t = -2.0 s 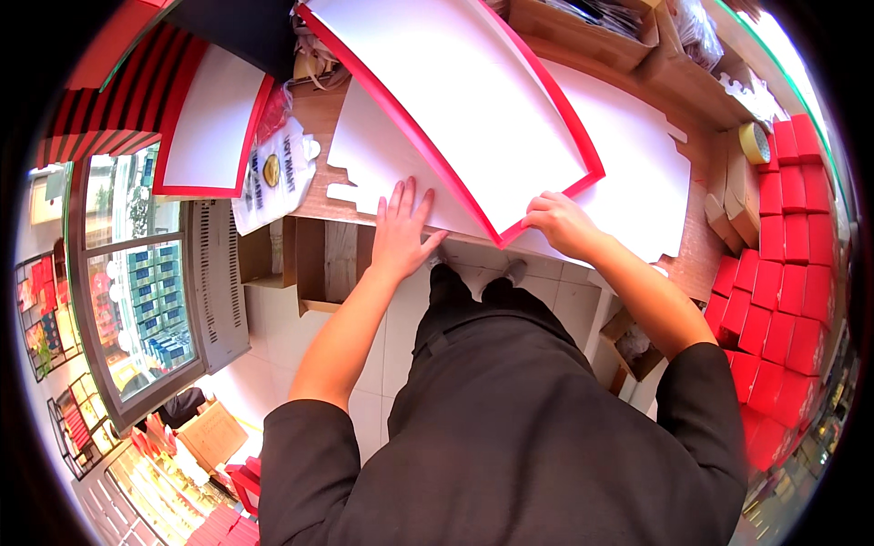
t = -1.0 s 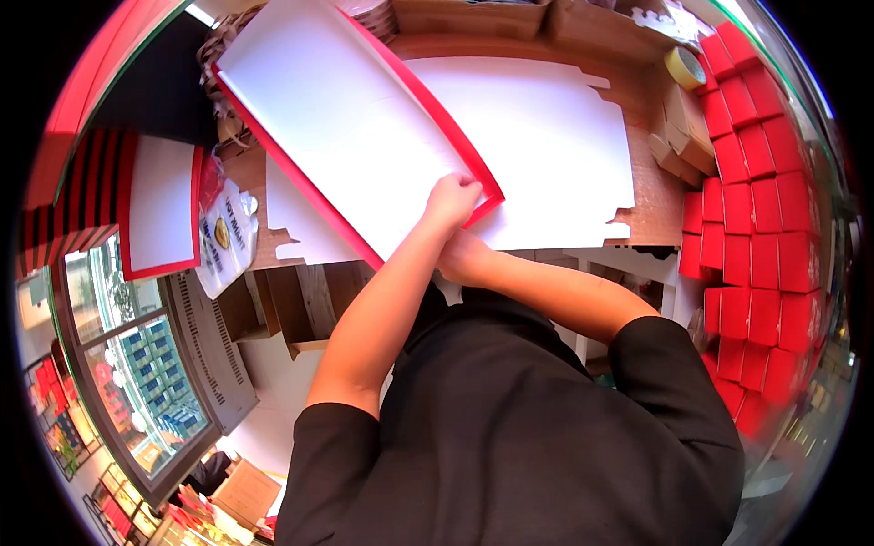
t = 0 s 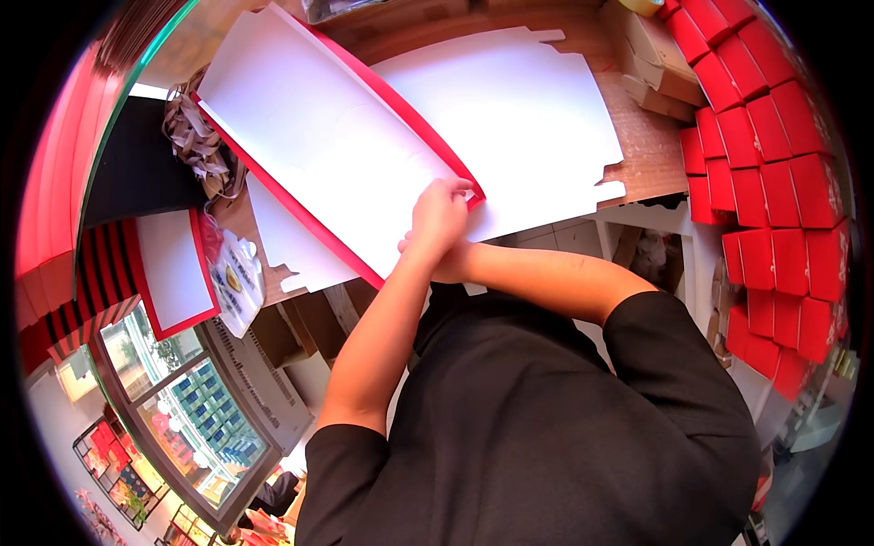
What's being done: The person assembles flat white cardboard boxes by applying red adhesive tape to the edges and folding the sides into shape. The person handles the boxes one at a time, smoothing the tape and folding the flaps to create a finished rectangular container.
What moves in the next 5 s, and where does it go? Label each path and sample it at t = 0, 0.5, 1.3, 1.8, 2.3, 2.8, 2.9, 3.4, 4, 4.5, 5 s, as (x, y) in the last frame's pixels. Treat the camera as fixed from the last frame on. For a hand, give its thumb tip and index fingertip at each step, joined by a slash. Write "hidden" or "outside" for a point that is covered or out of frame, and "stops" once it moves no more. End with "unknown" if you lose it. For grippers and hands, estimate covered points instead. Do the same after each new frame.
red-rimmed white cardboard tray: (335, 139) (329, 140) (427, 152) (432, 156) (405, 141) (322, 148) (332, 152) (338, 148) (325, 166) stops
left hand: (457, 196)/(468, 184) (448, 216)/(470, 200) (337, 126)/(345, 108) (414, 83)/(426, 80) (299, 163)/(313, 166) (260, 184)/(266, 172) (269, 188)/(269, 179) (353, 258)/(348, 255) (340, 269)/(331, 266) (348, 308)/(343, 281) (349, 302)/(348, 290)
right hand: (405, 265)/(409, 260) (405, 265)/(393, 254) (620, 189)/(627, 167) (586, 239)/(584, 222) (591, 62)/(576, 62) (427, 154)/(428, 142) (441, 151)/(444, 137) (460, 191)/(467, 182) (442, 205)/(433, 181) (472, 218)/(444, 214) (473, 215)/(460, 213)

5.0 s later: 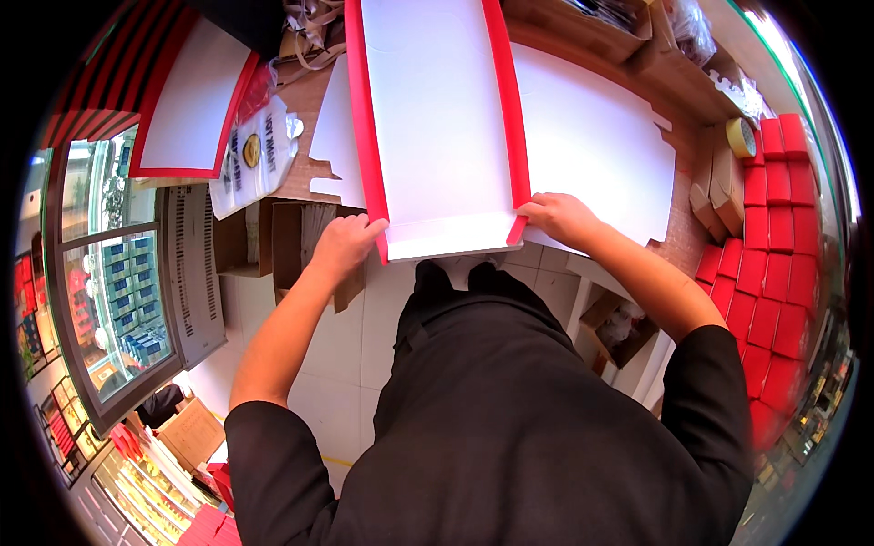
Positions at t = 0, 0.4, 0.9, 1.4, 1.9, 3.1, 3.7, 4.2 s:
red-rimmed white cardboard tray: (437, 102) (430, 68) (426, 82) (440, 83) (438, 84) (439, 74) (453, 69) (464, 62)
left hand: (369, 236)/(378, 223) (310, 218)/(325, 207) (367, 220)/(368, 211) (378, 231)/(385, 220) (387, 222)/(390, 221) (408, 191)/(413, 183) (443, 222)/(442, 221) (470, 226)/(464, 222)
right hand: (535, 219)/(525, 211) (571, 194)/(558, 187) (520, 202)/(514, 194) (533, 215)/(527, 209) (508, 213)/(507, 211) (502, 186)/(494, 177) (514, 214)/(509, 212) (503, 218)/(495, 212)

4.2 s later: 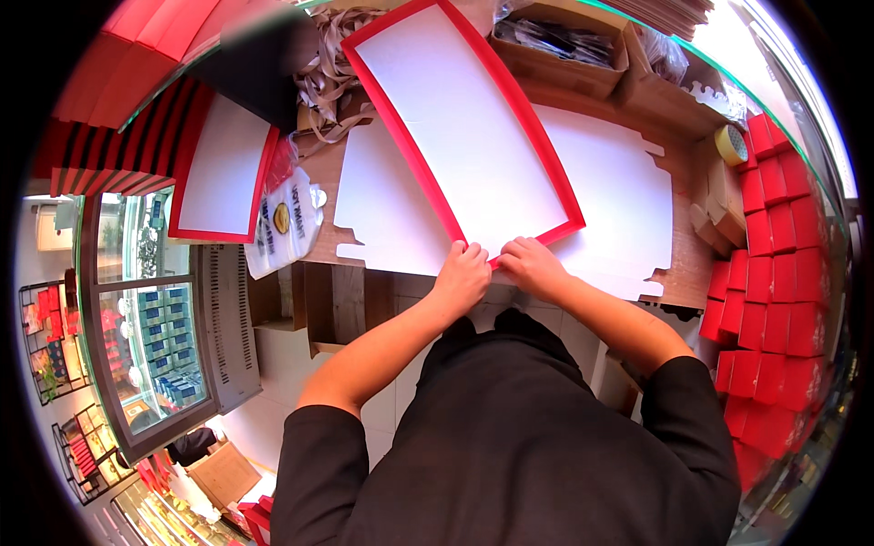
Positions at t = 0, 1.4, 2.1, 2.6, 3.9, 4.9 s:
red-rimmed white cardboard tray: (462, 126) (446, 137) (426, 154) (428, 145) (298, 252) (217, 157)
left hand: (483, 278)/(477, 275) (416, 274)/(413, 271) (438, 256)/(443, 253) (437, 259)/(445, 252) (346, 371)/(334, 361) (206, 219)/(196, 217)
right hand: (513, 267)/(505, 263) (499, 265)/(494, 260) (496, 255)/(484, 244) (492, 274)/(493, 252) (407, 284)/(405, 275) (419, 239)/(419, 235)

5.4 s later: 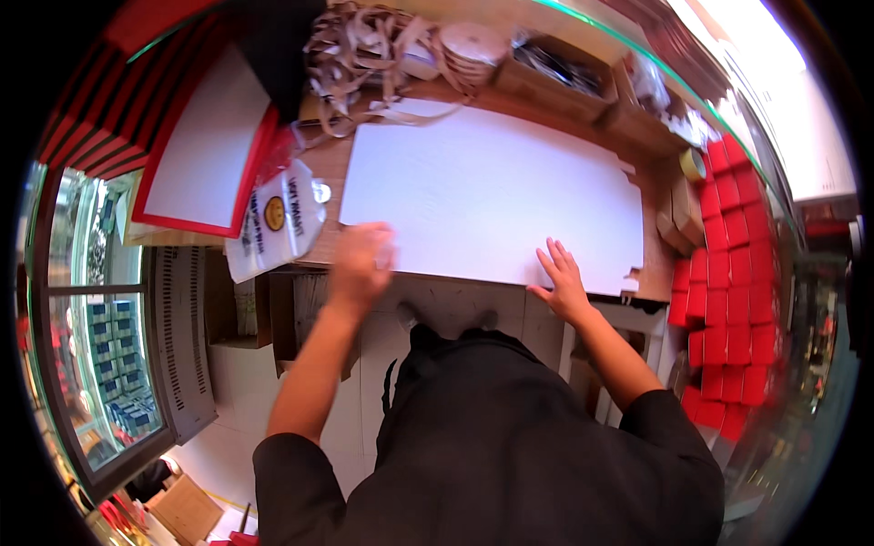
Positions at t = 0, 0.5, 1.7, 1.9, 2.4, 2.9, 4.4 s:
beige tape backing strip: (403, 117) (403, 117) (310, 98) (306, 117) (311, 131) (323, 134) (294, 132)
left hand: (384, 251)/(382, 231) (450, 273)/(452, 247) (273, 105)/(270, 107) (323, 118)/(313, 105) (364, 106)/(357, 111) (394, 120)/(384, 117) (448, 260)/(454, 235)

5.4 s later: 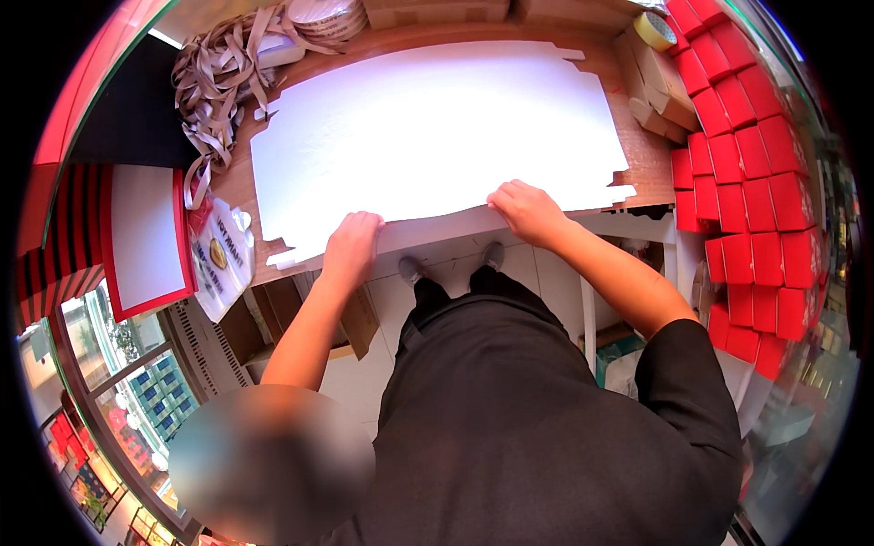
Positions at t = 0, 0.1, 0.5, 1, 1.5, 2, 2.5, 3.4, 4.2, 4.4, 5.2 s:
flat white box blank with red underside: (437, 130) (434, 130) (433, 126) (435, 127) (441, 127) (434, 127) (412, 133) (419, 123) (454, 121) (465, 118) (443, 122)
left hand: (379, 228)/(376, 226) (377, 221)/(373, 222) (376, 219)/(370, 219) (447, 208)/(439, 209) (358, 211)/(349, 222) (333, 219)/(326, 229) (330, 245)/(330, 226) (358, 211)/(347, 214) (434, 190)/(419, 195) (446, 188)/(430, 193) (447, 194)/(426, 196)
right hand: (494, 208)/(498, 203) (497, 205)/(503, 201) (513, 204)/(519, 199) (484, 191)/(494, 180) (545, 174)/(551, 180) (573, 168)/(579, 172) (536, 169)/(543, 167) (413, 203)/(411, 201) (522, 185)/(534, 184) (526, 178)/(538, 179) (560, 171)/(578, 173)

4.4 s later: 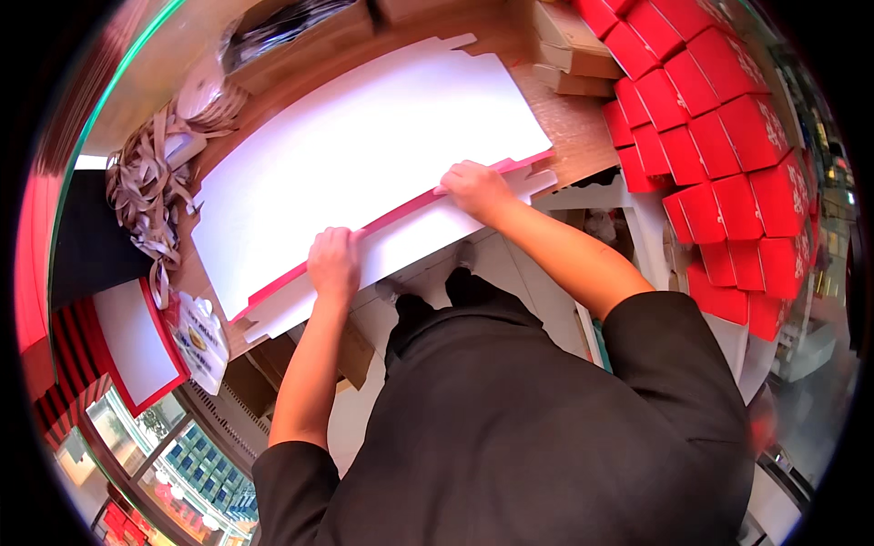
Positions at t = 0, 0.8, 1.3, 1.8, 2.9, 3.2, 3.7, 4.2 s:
flat white box blank with red underside: (366, 147) (344, 160) (310, 179) (305, 181) (365, 154) stops
left hand: (362, 227)/(349, 237) (366, 233)/(347, 240) (291, 278)/(277, 284) (299, 265)/(276, 245) (290, 259)/(262, 237) (291, 260)/(262, 239) unknown
right hand: (440, 191)/(453, 187) (478, 170)/(499, 164) (388, 231)/(386, 218) (326, 246)/(333, 235) (426, 185)/(433, 144) (457, 190)/(480, 177) (480, 182)/(493, 162) (472, 182)/(468, 143)

